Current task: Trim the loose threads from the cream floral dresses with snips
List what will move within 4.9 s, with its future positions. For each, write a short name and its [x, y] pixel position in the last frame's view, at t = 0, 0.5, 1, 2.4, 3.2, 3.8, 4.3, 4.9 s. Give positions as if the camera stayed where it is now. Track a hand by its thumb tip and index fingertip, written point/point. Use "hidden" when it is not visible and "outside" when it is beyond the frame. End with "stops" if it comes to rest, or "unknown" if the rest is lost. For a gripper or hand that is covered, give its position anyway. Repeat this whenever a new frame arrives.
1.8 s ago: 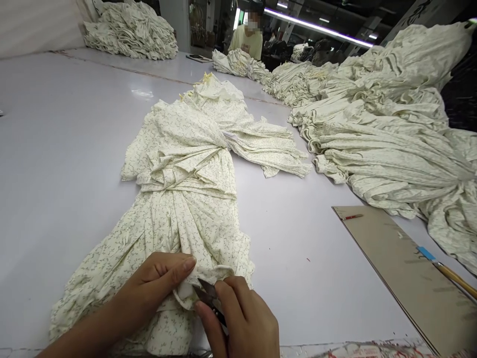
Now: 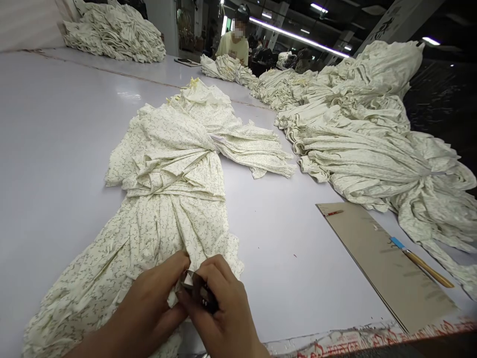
black thread snips: [200, 291] [238, 253] [205, 282] [213, 310] [207, 291] [208, 298] [206, 299] [217, 298]
left hand: [190, 289]/[180, 295] [193, 263]/[192, 272] [190, 259]/[199, 265] [175, 295]/[172, 316] [178, 278]/[187, 274] [175, 287]/[185, 280] [182, 290]/[170, 294] [191, 260]/[189, 287]
right hand: [186, 294]/[189, 299] [221, 246]/[227, 262] [197, 284]/[199, 279] [189, 309]/[198, 291] [197, 295]/[196, 298] [194, 297]/[192, 308] [199, 299]/[196, 297] [200, 303]/[207, 296]

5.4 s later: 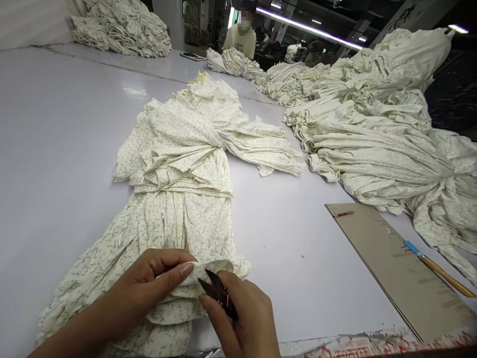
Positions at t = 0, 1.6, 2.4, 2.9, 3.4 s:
black thread snips: [218, 293] [270, 271] [223, 303] [271, 276] [255, 280]
left hand: [200, 265]/[205, 285] [177, 272]/[177, 259] [201, 289]/[198, 293] [202, 260]/[195, 289] [201, 254]/[194, 284]
right hand: [206, 296]/[211, 291] [249, 263]/[253, 271] [208, 300]/[210, 293] [249, 267]/[247, 283] [232, 275]/[236, 277]

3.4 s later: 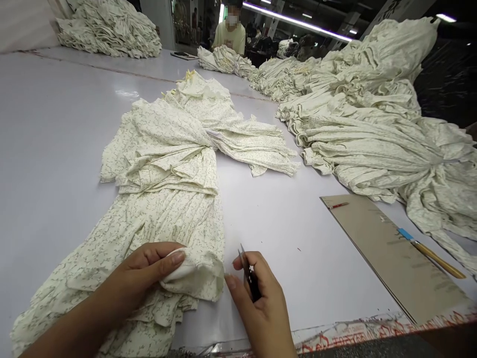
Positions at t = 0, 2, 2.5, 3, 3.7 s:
black thread snips: [250, 274] hidden [214, 304] [229, 291] [248, 273]
left hand: [194, 251]/[189, 282] [198, 265]/[187, 266] [198, 265]/[185, 263] [197, 266]/[183, 263] [198, 252]/[191, 287]

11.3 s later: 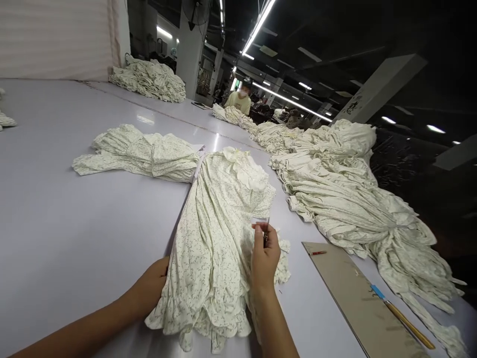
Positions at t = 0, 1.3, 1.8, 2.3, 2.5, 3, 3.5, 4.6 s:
black thread snips: [266, 236] [250, 255] [245, 256] [235, 285] [234, 286] [224, 298] [234, 292] [229, 302]
tied bundle of cream floral dresses: [209, 209] [212, 197] [216, 202] stops
right hand: [253, 226]/[246, 223] [246, 255]/[241, 248] [240, 257]/[235, 250] [232, 285]/[223, 269] [230, 283]/[226, 273] [208, 287]/[200, 295] [224, 275]/[218, 287] [216, 291]/[212, 303]

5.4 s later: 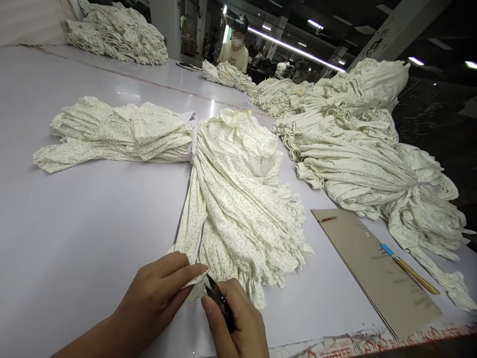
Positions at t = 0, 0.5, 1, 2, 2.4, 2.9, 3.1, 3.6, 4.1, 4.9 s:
black thread snips: [218, 300] [215, 301] [248, 290] [224, 269] [237, 258] [248, 281] [217, 263] [230, 248] [218, 273] [207, 285]
left hand: [189, 275]/[209, 270] [191, 277]/[210, 274] [168, 251]/[176, 228] [191, 237]/[182, 259] [199, 276]/[199, 251] [188, 255]/[193, 267] [192, 258]/[197, 262] [195, 244]/[195, 254] [198, 257]/[199, 259] [193, 242]/[198, 250]
right hand: [207, 296]/[204, 308] [205, 296]/[202, 304] [235, 280]/[232, 292] [210, 260]/[205, 271] [227, 244]/[219, 253] [222, 268]/[232, 246] [201, 259]/[202, 261] [219, 242]/[216, 251] [202, 264]/[200, 273] [194, 282]/[192, 285]

